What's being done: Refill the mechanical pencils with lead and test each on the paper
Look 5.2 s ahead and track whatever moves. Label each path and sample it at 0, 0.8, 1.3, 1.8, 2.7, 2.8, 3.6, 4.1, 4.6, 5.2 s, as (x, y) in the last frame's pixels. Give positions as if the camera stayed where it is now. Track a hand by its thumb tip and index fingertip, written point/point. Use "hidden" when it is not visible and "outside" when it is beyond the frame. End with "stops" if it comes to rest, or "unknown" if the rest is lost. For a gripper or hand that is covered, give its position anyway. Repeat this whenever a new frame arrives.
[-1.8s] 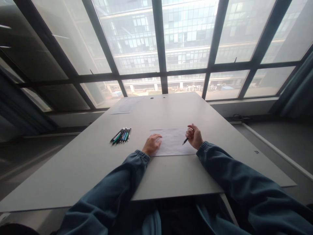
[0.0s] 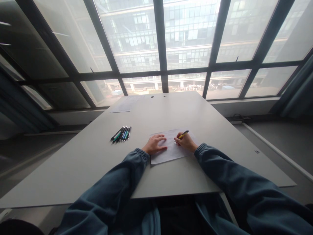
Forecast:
yellow mechanical pencil with black grip: (181, 136) (181, 135) (183, 135) (181, 134) (170, 134) (170, 134) (169, 136) (187, 121) (212, 121) (212, 122)
left hand: (167, 148)/(167, 140) (167, 148)/(167, 140) (167, 148)/(167, 140) (167, 141)/(167, 133) (164, 137)/(163, 135) (163, 136)/(163, 135) (161, 135)/(161, 133) (158, 135)/(160, 132) stops
right hand: (173, 139)/(177, 140) (173, 139)/(176, 140) (175, 136)/(178, 137) (179, 132)/(179, 134) (182, 128)/(176, 131) (181, 129)/(177, 131) (174, 137)/(174, 136) (192, 123)/(191, 124) (215, 122)/(215, 124) (213, 124)/(216, 125)

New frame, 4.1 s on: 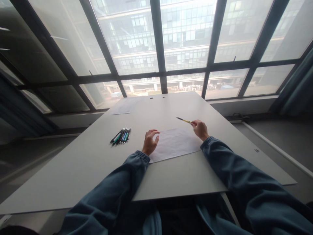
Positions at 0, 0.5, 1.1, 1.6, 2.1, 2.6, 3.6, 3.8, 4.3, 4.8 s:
yellow mechanical pencil with black grip: (186, 121) (212, 120) stops
black mechanical pencil: hidden hidden hidden hidden hidden hidden hidden (135, 136) (162, 137) (169, 135)
left hand: (158, 136)/(160, 133) (157, 138)/(161, 137) (158, 138)/(161, 135) (160, 142)/(159, 136) (160, 143)/(159, 137) (159, 141)/(159, 136) (131, 137)/(132, 135) (135, 140)/(134, 139) (167, 141)/(165, 138) (163, 137)/(162, 135)
right hand: (191, 124)/(191, 124) (215, 122)/(215, 123) (213, 124)/(216, 124) (213, 122)/(216, 122) (180, 137)/(177, 134) (175, 146)/(171, 143) (175, 142)/(173, 144) (175, 141)/(174, 144) (172, 142)/(170, 140) (177, 135)/(176, 135)

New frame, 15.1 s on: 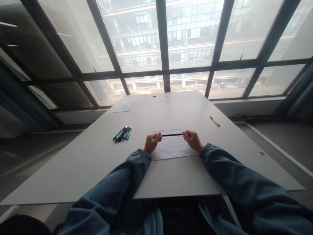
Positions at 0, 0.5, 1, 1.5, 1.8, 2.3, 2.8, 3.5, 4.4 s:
right hand: (183, 132)/(184, 138) (183, 132)/(184, 139) (183, 131)/(185, 139) (183, 131)/(185, 139) (183, 131)/(185, 139) (183, 132)/(184, 138) (182, 134)/(182, 137) (179, 139)/(179, 139) (182, 136)/(179, 135)

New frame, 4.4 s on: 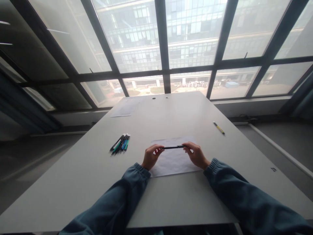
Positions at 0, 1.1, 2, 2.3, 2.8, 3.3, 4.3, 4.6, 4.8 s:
left hand: (164, 150)/(164, 148) (165, 147)/(165, 147) (163, 147)/(160, 155) (163, 148)/(159, 156) (162, 146)/(165, 142) (165, 147)/(166, 145) (164, 146)/(165, 146) (166, 148)/(164, 141) (165, 148)/(165, 143)
right hand: (185, 147)/(182, 146) (185, 146)/(182, 145) (184, 145)/(187, 153) (184, 146)/(186, 152) (184, 145)/(183, 150) stops

